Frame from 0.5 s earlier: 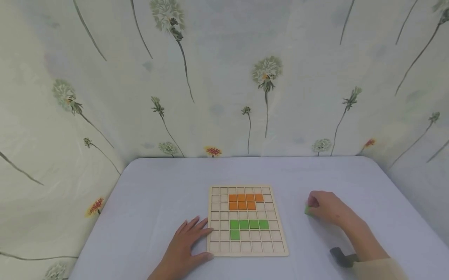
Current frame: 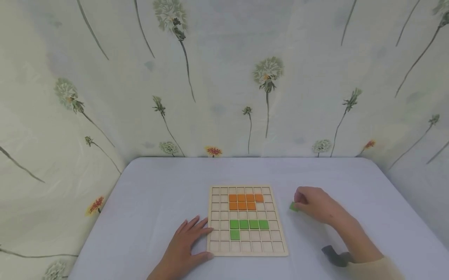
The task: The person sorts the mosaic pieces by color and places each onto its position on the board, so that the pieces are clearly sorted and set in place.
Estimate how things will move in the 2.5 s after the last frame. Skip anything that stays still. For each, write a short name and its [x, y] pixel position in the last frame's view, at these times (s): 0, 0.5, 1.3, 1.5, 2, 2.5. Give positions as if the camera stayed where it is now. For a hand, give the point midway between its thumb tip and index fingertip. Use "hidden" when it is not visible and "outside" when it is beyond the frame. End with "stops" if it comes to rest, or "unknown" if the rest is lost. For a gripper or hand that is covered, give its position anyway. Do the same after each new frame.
green square mosaic tile: [293, 207] [266, 217] [244, 231] [245, 235] stops
right hand: [300, 204] [275, 212] [255, 223] [253, 226] [253, 228] [256, 225]

